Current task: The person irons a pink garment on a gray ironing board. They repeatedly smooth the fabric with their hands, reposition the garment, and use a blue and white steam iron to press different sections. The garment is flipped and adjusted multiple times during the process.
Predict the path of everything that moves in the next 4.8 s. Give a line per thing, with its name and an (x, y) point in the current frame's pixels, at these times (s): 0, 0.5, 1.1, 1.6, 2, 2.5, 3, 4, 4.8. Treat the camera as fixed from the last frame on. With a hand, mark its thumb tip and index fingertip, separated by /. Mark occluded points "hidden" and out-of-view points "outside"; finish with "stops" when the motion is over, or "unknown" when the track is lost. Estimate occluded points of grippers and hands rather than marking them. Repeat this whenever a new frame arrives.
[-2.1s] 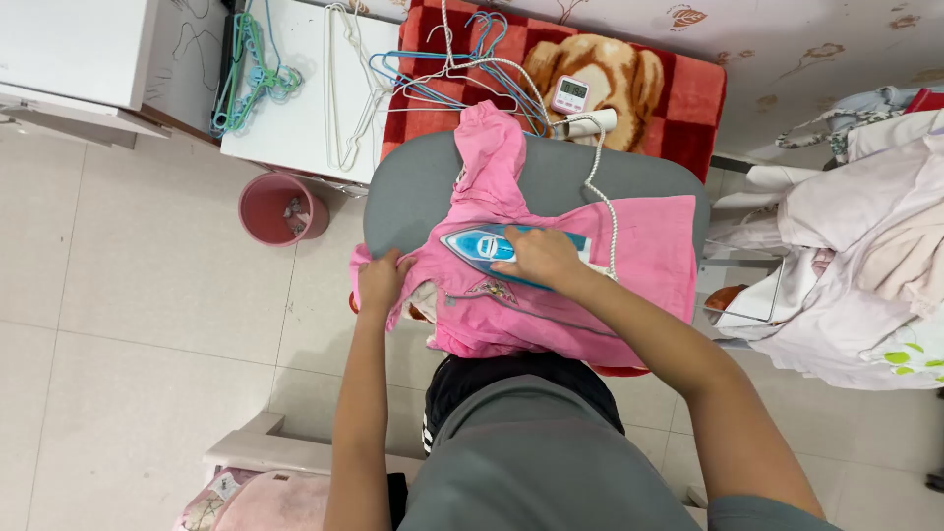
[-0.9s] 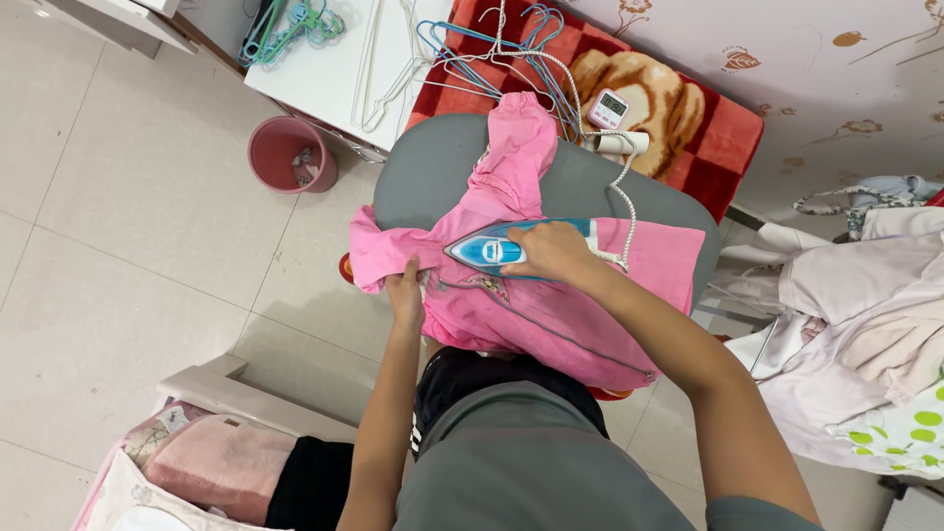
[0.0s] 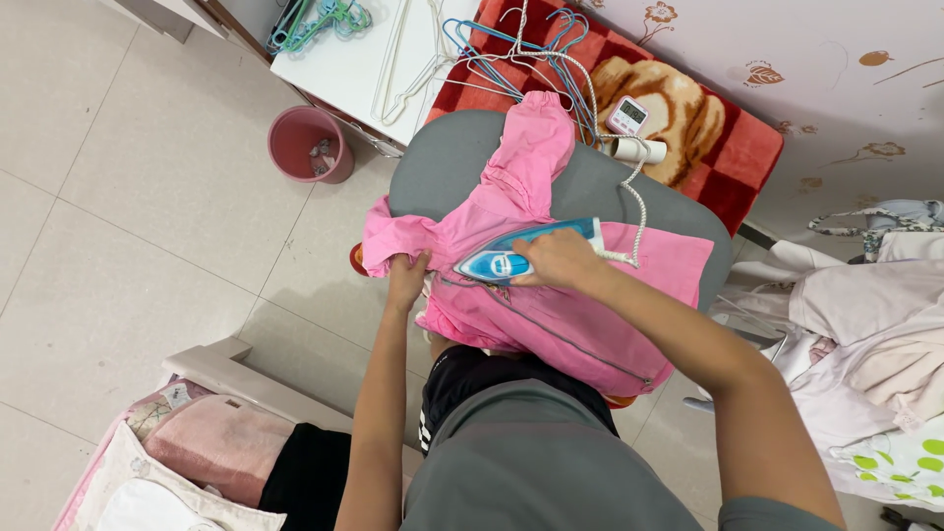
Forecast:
pink garment: (524, 302) (523, 290) (604, 265) (604, 265) (604, 265) (604, 265) (587, 274) (544, 252) (437, 213)
blue and white steam iron: (531, 254) (558, 260) (795, 351) (778, 342) (768, 338) (773, 336) (768, 345) stops
left hand: (428, 252)/(424, 247) (433, 255)/(421, 254) (567, 263)/(563, 249) (622, 296)/(626, 279) (617, 293)/(617, 280) (597, 272)/(596, 262) (507, 197)/(510, 188) (491, 227)/(483, 205) (350, 106)/(350, 96)
right hand: (511, 286)/(528, 252) (530, 262)/(561, 240) (753, 336)/(785, 329) (775, 324)/(798, 348) (773, 327)/(790, 346) (773, 326)/(799, 348) (620, 250)/(623, 239) (542, 147)/(545, 146) (518, 224)/(536, 223)

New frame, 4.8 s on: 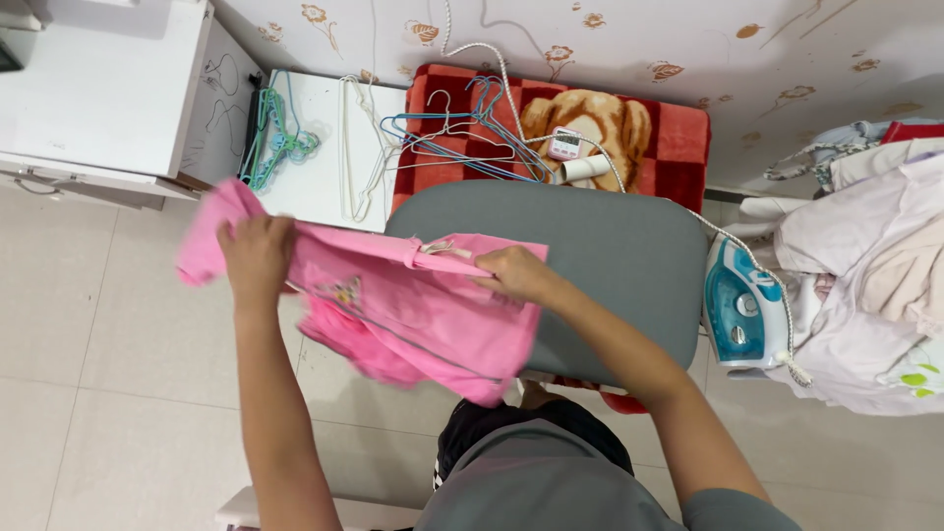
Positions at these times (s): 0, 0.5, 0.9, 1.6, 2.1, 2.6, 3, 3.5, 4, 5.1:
pink garment: (391, 302) (491, 270) (480, 257) (490, 268) (492, 268) (487, 274) (484, 278) (480, 283) (476, 281) (474, 279)
left hand: (291, 231)/(288, 222) (510, 184)/(513, 181) (538, 307)/(529, 287) (576, 292)/(565, 283) (561, 272)/(557, 273) (567, 273)/(555, 273) (542, 324)/(542, 327) (535, 300)/(536, 298) (525, 304)/(547, 298) (536, 301)/(541, 295)
right hand: (472, 282)/(488, 274) (629, 299)/(634, 298) (630, 297)/(637, 295) (593, 273)/(593, 264) (587, 270)/(593, 265) (590, 265)/(584, 264) (589, 261)/(581, 270) (582, 257)/(584, 267) (577, 263)/(573, 265) (566, 274)/(565, 273)

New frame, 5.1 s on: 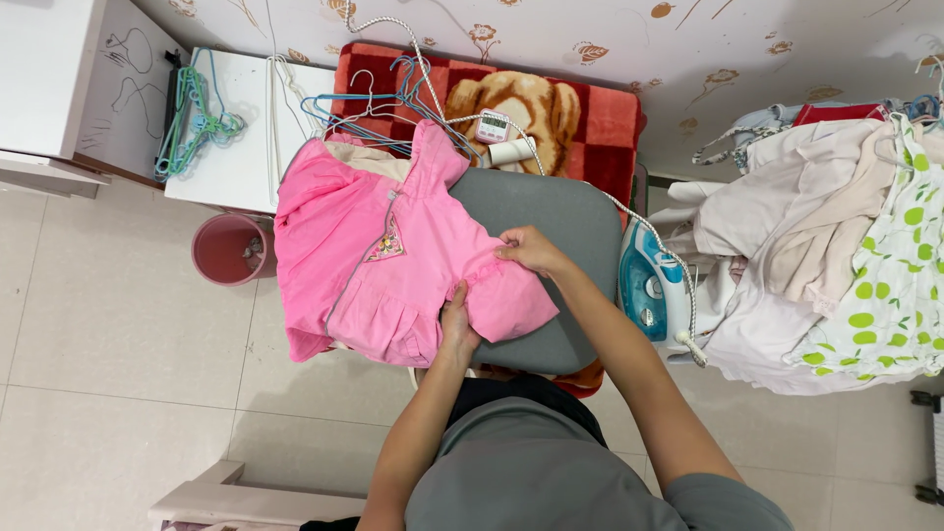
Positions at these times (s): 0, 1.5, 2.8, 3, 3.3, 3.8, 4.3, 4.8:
pink garment: (395, 258) (396, 249) (398, 242) (395, 236) (400, 228) (398, 226) (403, 232) (408, 229)
left hand: (464, 281)/(473, 276) (464, 280)/(462, 282) (500, 247)/(506, 234) (495, 242)/(507, 235) (487, 255)/(494, 249) (501, 253)/(496, 251) (502, 245)/(502, 234) (511, 294)/(520, 266)
right hand: (494, 254)/(495, 252) (552, 287)/(559, 278) (536, 280)/(543, 268) (531, 278)/(542, 274) (529, 304)/(527, 295) (537, 292)/(546, 284) (543, 282)/(553, 288) (546, 278)/(560, 284)

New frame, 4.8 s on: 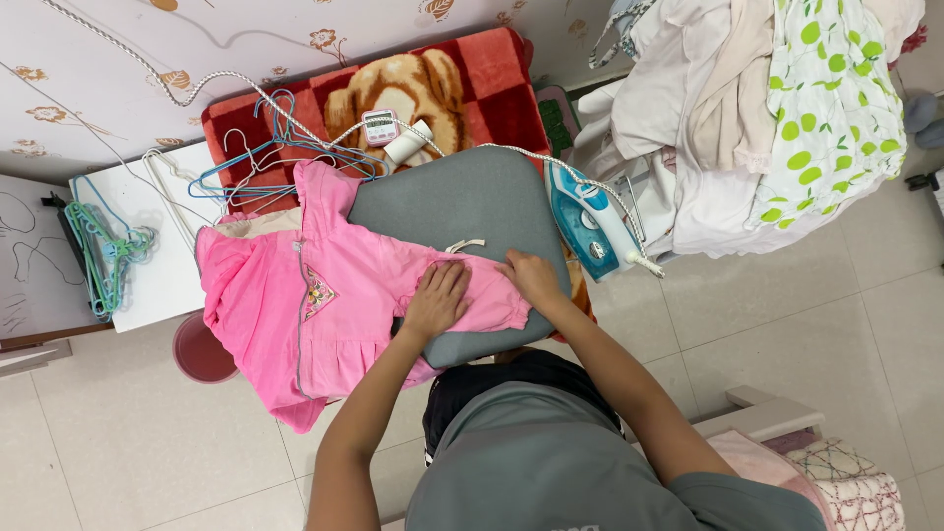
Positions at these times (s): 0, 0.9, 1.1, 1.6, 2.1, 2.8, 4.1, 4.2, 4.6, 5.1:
pink garment: (339, 295) (334, 297) (335, 296) (347, 306) (347, 306) (347, 306) (347, 306) (347, 306) (340, 316) (338, 321)
blue and white steam iron: (588, 220) (588, 220) (588, 220) (585, 212) (597, 210) (593, 243) (523, 289) (510, 298) (493, 316) (490, 319)
left hand: (471, 299)/(466, 268) (502, 299)/(501, 283) (506, 311)/(505, 282) (510, 318)/(506, 277) (516, 308)/(484, 267) (455, 304)/(449, 297) (426, 328)/(419, 330) (426, 332)/(416, 335) (399, 353)/(391, 354) (372, 352)/(363, 354)
right hand: (495, 267)/(511, 265) (525, 296)/(529, 290) (529, 296)/(534, 288) (576, 225)/(598, 201) (592, 208)/(619, 194) (588, 249)/(601, 212) (513, 312)/(507, 275) (506, 320)/(498, 282) (481, 331)/(474, 298) (485, 344)/(470, 311)

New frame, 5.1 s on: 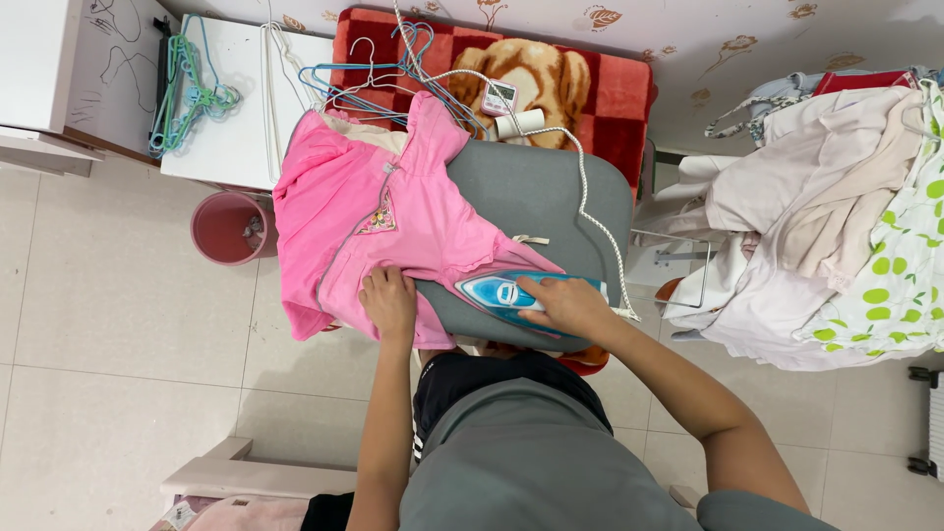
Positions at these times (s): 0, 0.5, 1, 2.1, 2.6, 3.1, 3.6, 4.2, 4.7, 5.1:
blue and white steam iron: (531, 299) (522, 300) (522, 299) (523, 297) (521, 299) (518, 304) (559, 300) (558, 291) (561, 292) (569, 287)
left hand: (403, 275)/(394, 273) (406, 279)/(406, 273) (426, 282)/(430, 267) (421, 276)/(425, 270) (422, 275)/(425, 270) (422, 273)/(424, 270) (428, 277)/(425, 270) (489, 222)/(488, 213) (486, 219)/(487, 210) (515, 329)/(523, 314)
right hand: (521, 316)/(521, 282) (509, 321)/(507, 286) (508, 313)/(514, 280) (504, 314)/(513, 280) (503, 316)/(515, 284) (501, 322)/(508, 292) (545, 313)/(557, 279) (545, 301)/(556, 268) (550, 299)/(565, 271) (556, 296)/(573, 270)

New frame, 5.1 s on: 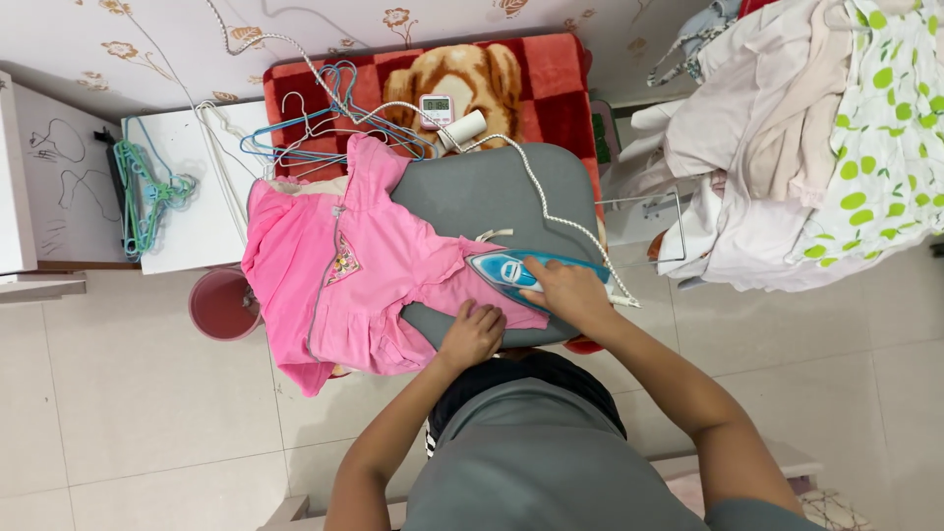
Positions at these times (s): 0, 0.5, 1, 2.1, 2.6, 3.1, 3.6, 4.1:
blue and white steam iron: (538, 277) (546, 276) (539, 265) (440, 190) (445, 182) (442, 192) (441, 197) (446, 200)
left hand: (499, 335)/(502, 319) (506, 331)/(504, 320) (518, 331)/(519, 320) (412, 219)/(406, 211) (405, 211)/(398, 210) (408, 217)/(398, 202) (409, 217)/(399, 203) (400, 222)/(403, 210)
right hand: (523, 296)/(531, 265) (534, 286)/(543, 255) (537, 268)/(547, 234) (436, 209)/(459, 201) (439, 196)/(464, 191) (428, 207)/(455, 202) (428, 208)/(458, 206) (427, 208)/(454, 211)

